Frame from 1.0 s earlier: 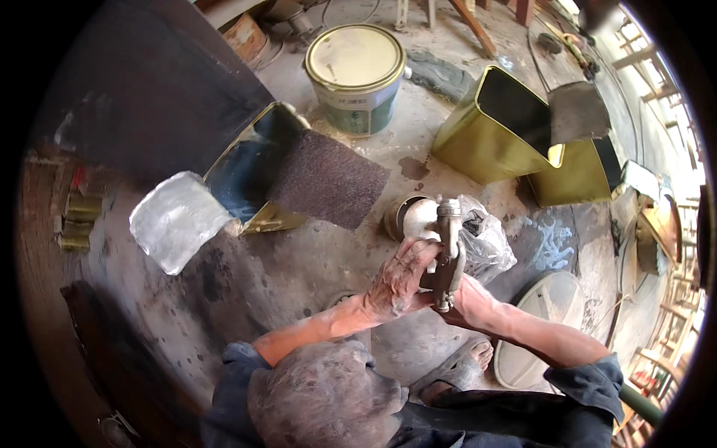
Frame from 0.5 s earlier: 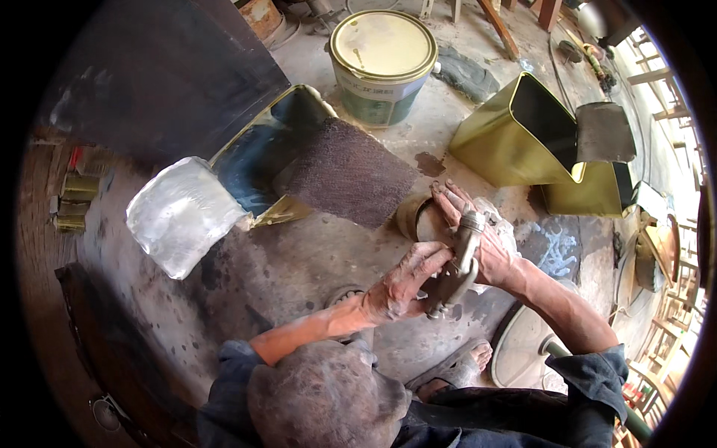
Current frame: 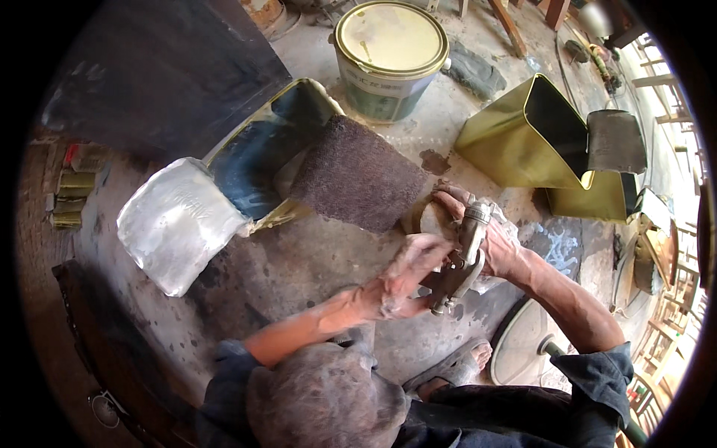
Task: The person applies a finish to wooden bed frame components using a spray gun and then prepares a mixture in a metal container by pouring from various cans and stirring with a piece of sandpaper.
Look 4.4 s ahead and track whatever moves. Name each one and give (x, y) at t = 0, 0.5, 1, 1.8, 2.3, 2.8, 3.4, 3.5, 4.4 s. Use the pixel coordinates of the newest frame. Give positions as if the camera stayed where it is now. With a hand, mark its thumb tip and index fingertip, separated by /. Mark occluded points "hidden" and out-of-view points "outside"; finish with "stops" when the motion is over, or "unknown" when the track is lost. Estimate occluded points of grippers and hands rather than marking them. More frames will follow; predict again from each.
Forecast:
metal spray gun with paint cup: (454, 244) (449, 242) (419, 227) (457, 247) (463, 255) (461, 258) (450, 268) (447, 270) (444, 269)
white plastic bag with dark contents: (500, 233) (500, 233) (500, 233) (500, 233) (500, 233) (500, 233) (500, 233) (500, 233) (485, 246)
left hand: (438, 295)/(447, 239) (423, 255)/(443, 201) (429, 252)/(422, 206) (433, 261)/(428, 197) (448, 264)/(424, 205) (436, 267)/(457, 219) (427, 279)/(440, 220) (424, 284)/(439, 237) (412, 215)/(406, 186)
right hand: (446, 254)/(439, 193) (436, 256)/(418, 190) (417, 255)/(427, 198) (442, 262)/(440, 217) (445, 269)/(442, 217) (446, 268)/(430, 213) (439, 285)/(426, 226) (437, 285)/(421, 228) (495, 276)/(493, 251)

